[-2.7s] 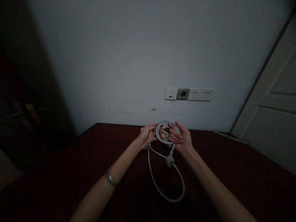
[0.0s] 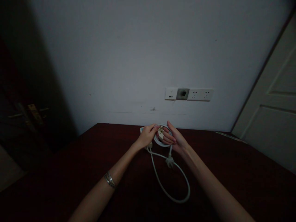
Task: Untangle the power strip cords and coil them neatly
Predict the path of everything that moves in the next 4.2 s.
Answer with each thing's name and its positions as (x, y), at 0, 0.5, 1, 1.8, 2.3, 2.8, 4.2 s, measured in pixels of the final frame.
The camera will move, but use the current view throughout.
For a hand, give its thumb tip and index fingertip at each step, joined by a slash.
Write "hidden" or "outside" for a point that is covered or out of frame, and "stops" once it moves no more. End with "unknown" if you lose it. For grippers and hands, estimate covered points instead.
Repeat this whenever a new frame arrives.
left hand: (161, 127)/(161, 132) (155, 123)/(155, 133) (153, 122)/(152, 135) (165, 135)/(167, 140) (165, 144)/(161, 151) (164, 146)/(168, 146) (156, 135)/(160, 125)
right hand: (167, 121)/(168, 133) (165, 122)/(166, 133) (164, 123)/(165, 134) (187, 113)/(189, 119) (180, 116)/(180, 115) (161, 130)/(160, 134) (159, 131)/(155, 134)

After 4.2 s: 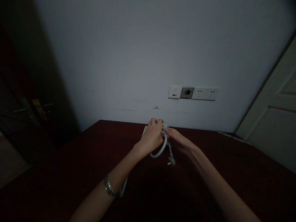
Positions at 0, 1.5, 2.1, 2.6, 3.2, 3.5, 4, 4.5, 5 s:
white power strip with blue sockets and cord: (163, 142) (157, 142) (157, 143) (154, 142) (157, 141) (155, 143) stops
left hand: (161, 134)/(165, 124) (163, 135)/(166, 131) (166, 133)/(167, 134) (164, 125)/(166, 132) (167, 128)/(167, 131) (165, 124)/(159, 135) (169, 124)/(162, 135) (166, 122)/(161, 133) (163, 124)/(158, 134)
right hand: (164, 130)/(159, 133) (172, 134)/(167, 131) (174, 135)/(173, 135) (170, 127)/(169, 132) (171, 125)/(174, 134) (171, 124)/(175, 136) (172, 122)/(178, 139) (173, 120)/(177, 138) (170, 121)/(175, 137)

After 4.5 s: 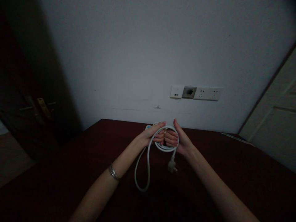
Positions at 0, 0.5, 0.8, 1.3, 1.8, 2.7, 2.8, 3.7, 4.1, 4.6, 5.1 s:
white power strip with blue sockets and cord: (156, 142) (155, 143) (153, 142) (155, 145) (156, 141) (156, 143) (156, 144) (153, 141) (154, 141) (162, 131) (178, 133)
left hand: (167, 121)/(161, 132) (163, 124)/(158, 133) (165, 119)/(158, 132) (163, 122)/(153, 135) (163, 122)/(156, 130) (167, 127)/(156, 135) (166, 128)/(156, 135) (162, 122)/(153, 129) (162, 120)/(155, 129) (163, 125)/(169, 128) (171, 162)/(175, 165)
right hand: (174, 120)/(177, 137) (171, 121)/(176, 137) (172, 122)/(175, 138) (172, 124)/(178, 140) (173, 118)/(178, 136) (165, 123)/(174, 137) (164, 124)/(173, 137) (169, 126)/(170, 133) (169, 126)/(168, 129) (186, 116)/(186, 119) (195, 120)/(196, 119)

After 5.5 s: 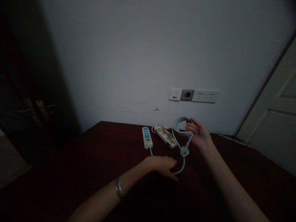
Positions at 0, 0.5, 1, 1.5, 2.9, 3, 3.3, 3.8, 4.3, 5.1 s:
white power strip with blue sockets and cord: (173, 136) (172, 137) (168, 138) (168, 141) (162, 144) (161, 144) (160, 144) (158, 142) (156, 142) (156, 145)
left hand: (179, 184)/(177, 166) (185, 184)/(177, 178) (170, 162)/(165, 151) (168, 166)/(169, 164) (175, 141)/(170, 145) (172, 138)/(167, 139) (169, 136)/(165, 133) (164, 132)/(163, 137) (161, 126)/(160, 136) (161, 131)/(159, 137)
right hand: (191, 120)/(191, 120) (192, 121)/(191, 120) (182, 124)/(184, 125) (173, 129)/(176, 133) (170, 140)/(167, 142) (171, 139)/(167, 143) (173, 130)/(169, 141) (169, 129)/(172, 139) (167, 129)/(168, 137) (168, 135)/(166, 140)

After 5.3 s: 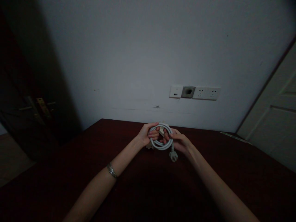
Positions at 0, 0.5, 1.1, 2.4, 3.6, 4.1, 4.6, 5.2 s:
white power strip with blue sockets and cord: (156, 139) (157, 138) (156, 141) (161, 140) (158, 136) (155, 135) (152, 130) (158, 133)
left hand: (159, 124)/(158, 131) (159, 121)/(161, 129) (160, 123)/(156, 133) (166, 151)/(169, 122) (149, 147)/(157, 128) (146, 146)/(157, 140) (146, 138)/(154, 130) (161, 144)/(173, 139)
right hand: (169, 135)/(164, 133) (166, 125)/(165, 128) (165, 126)/(170, 135) (170, 123)/(174, 133) (171, 122)/(176, 131) (169, 123)/(175, 131) (194, 113)/(198, 115) (168, 135)/(170, 136)

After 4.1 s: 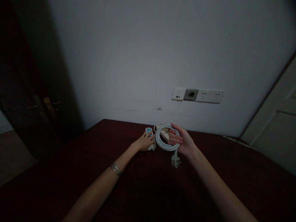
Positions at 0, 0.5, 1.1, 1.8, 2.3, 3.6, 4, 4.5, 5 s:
white power strip with blue sockets and cord: (157, 137) (154, 131) (160, 135) (157, 131) (159, 134) (161, 126) stops
left hand: (147, 147)/(158, 142) (147, 140)/(156, 132) (163, 146)/(175, 141) (156, 136)/(167, 126) (159, 138)/(166, 126) (162, 122)/(165, 124) (157, 128)/(164, 127) (155, 132)/(162, 128) (157, 133)/(162, 126)
right hand: (171, 125)/(177, 134) (196, 116)/(201, 118) (170, 137)/(172, 138) (169, 134)/(167, 142) (169, 138)/(176, 145) (169, 128)/(171, 136) (167, 134)/(169, 142) (164, 139)/(168, 148) (166, 139)/(171, 147)

